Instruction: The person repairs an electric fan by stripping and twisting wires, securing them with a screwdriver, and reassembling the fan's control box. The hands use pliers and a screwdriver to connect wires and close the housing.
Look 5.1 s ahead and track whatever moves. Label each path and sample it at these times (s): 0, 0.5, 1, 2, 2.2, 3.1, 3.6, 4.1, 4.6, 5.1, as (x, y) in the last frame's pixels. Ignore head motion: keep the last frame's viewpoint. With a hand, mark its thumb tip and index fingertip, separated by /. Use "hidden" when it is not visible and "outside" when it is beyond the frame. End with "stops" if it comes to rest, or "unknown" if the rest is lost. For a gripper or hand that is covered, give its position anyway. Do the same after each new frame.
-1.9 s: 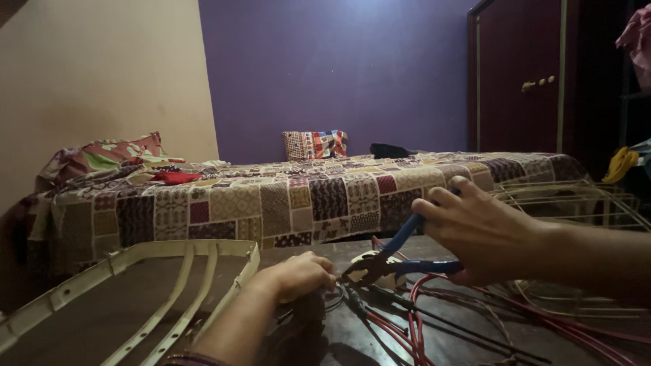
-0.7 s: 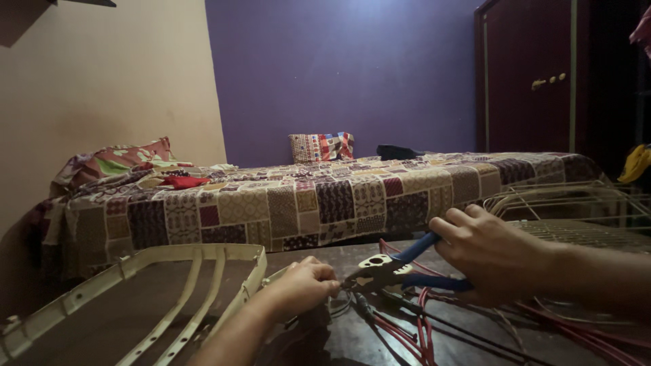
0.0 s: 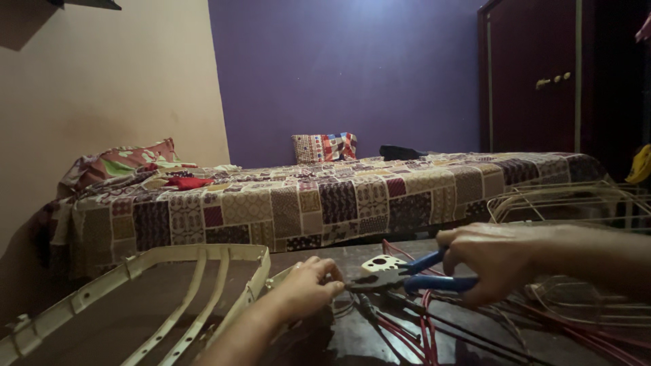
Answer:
blue-handled pliers: (407, 276) (407, 282) (410, 285) (392, 280) (394, 284) (396, 273) (401, 285) (401, 285) (402, 275) (427, 270)
small metal fan motor: (338, 297) (334, 291) (319, 287) (307, 280) (308, 279) (311, 280) stops
left hand: (341, 289)/(337, 284) (349, 330)/(328, 248) (332, 322)/(310, 279) (317, 291)/(306, 272) (316, 291)/(304, 275) (320, 286)/(300, 274) (315, 290)/(303, 277) stops
right hand: (467, 303)/(465, 289) (468, 309)/(456, 294) (477, 311)/(470, 298) (453, 309)/(448, 291) (448, 314)/(447, 297) (447, 279)/(456, 255) (454, 325)/(442, 291) (453, 323)/(446, 299) (456, 270)/(457, 243) (457, 295)/(464, 294)

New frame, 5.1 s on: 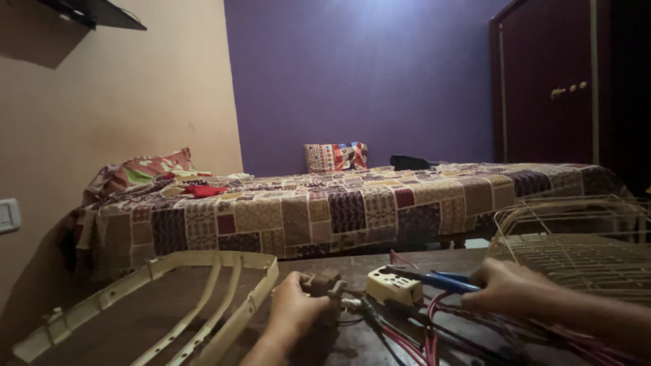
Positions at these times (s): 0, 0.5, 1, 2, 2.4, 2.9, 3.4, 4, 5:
blue-handled pliers: (435, 281) (442, 288) (460, 302) stops
small metal fan motor: (324, 287) (329, 288) (332, 292) (334, 291) (335, 291) (334, 292) (335, 291) (333, 289) (353, 306)
left hand: (329, 300)/(312, 284) (345, 307)/(311, 280) (345, 315)/(322, 289) (346, 312)/(323, 290) (345, 311)/(323, 287) (345, 315)/(324, 290) (345, 311)/(323, 287) (343, 309)/(323, 289) (349, 301)/(351, 300)
right hand: (468, 307)/(476, 306) (469, 319)/(487, 320) (424, 295)/(438, 296) (365, 302)/(368, 298) (364, 302)/(370, 300) (368, 307)/(374, 303) (364, 306)/(376, 299) (365, 304)/(379, 296) (368, 305)/(369, 313)

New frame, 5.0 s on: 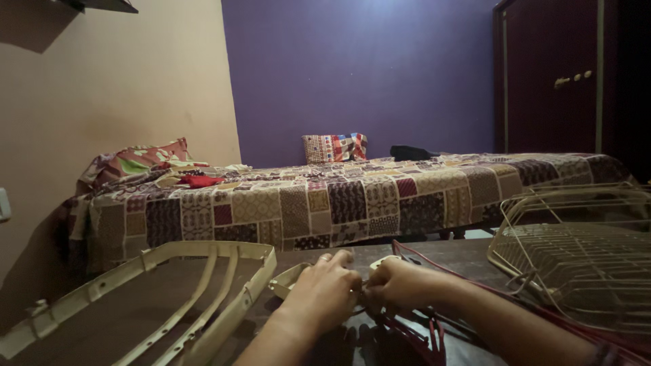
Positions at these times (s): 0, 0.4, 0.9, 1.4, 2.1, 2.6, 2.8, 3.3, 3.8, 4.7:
small metal fan motor: (356, 297) hidden hidden hidden (359, 293) (359, 292) (359, 291) (355, 291) (355, 290) (336, 290)
left hand: (352, 291)/(354, 290) (349, 295)/(352, 294) (349, 294)/(351, 291) (349, 292)/(353, 289) (344, 293)/(346, 288) (346, 290)/(347, 291) (347, 290)/(349, 291) (356, 283)/(357, 279) (351, 275)/(350, 280) (353, 244)/(350, 245)
right hand: (370, 296)/(372, 304) (372, 295)/(374, 295) (367, 296)/(373, 292) (366, 289)/(374, 291) (375, 293)/(373, 291) (375, 292)/(372, 291) (373, 293)/(369, 292) (375, 270)/(381, 275) (372, 273)/(376, 277) (363, 278)/(355, 272)

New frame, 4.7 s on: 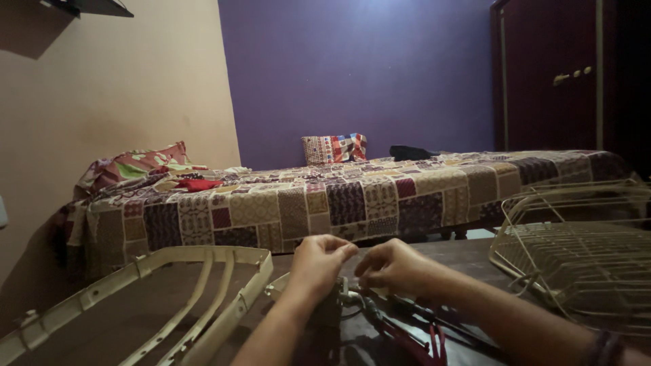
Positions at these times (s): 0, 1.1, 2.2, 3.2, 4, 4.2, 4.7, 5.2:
left hand: (352, 247)/(350, 248) (351, 273)/(345, 272) (346, 277)/(343, 273) (347, 277)/(344, 276) (351, 272)/(348, 274) (355, 270)/(349, 272) (345, 250)/(345, 254) (317, 247)/(335, 253)
right hand: (362, 282)/(355, 276) (373, 250)/(371, 253) (359, 291)/(362, 293) (375, 301)/(379, 307) (369, 262)/(366, 271) (369, 283)/(374, 279) (354, 258)/(351, 257) (340, 246)/(341, 245)

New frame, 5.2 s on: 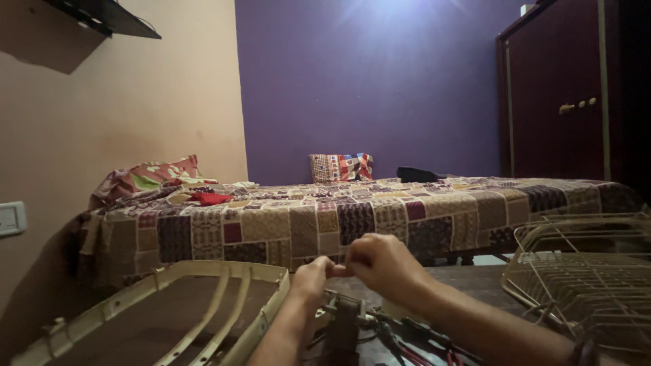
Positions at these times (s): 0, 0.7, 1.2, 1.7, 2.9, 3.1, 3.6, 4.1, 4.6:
small metal fan motor: (346, 315) (346, 315) (355, 311) stops
left hand: (327, 265)/(344, 272) (345, 270)/(344, 266) (357, 288)/(351, 284) (358, 292)/(354, 286) stops
right hand: (352, 266)/(353, 265) (293, 258)/(285, 204) (380, 293)/(379, 294) (375, 310)/(372, 307) (369, 321)/(370, 306) (367, 321)/(374, 306) (378, 294)/(377, 294) (380, 311)/(374, 308) (380, 312)/(377, 309)

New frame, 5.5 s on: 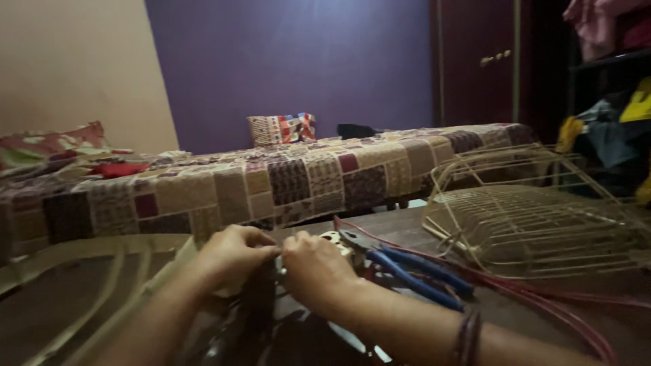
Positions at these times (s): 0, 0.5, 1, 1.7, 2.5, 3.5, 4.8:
small metal fan motor: (264, 274) (253, 284) (254, 284) (255, 284) (255, 275) stops
right hand: (287, 270)/(295, 257) (276, 276)/(289, 267) (292, 274)/(283, 265) (274, 276)/(287, 264) (306, 244)/(308, 247) (311, 229)/(313, 228) (281, 270)/(281, 270)

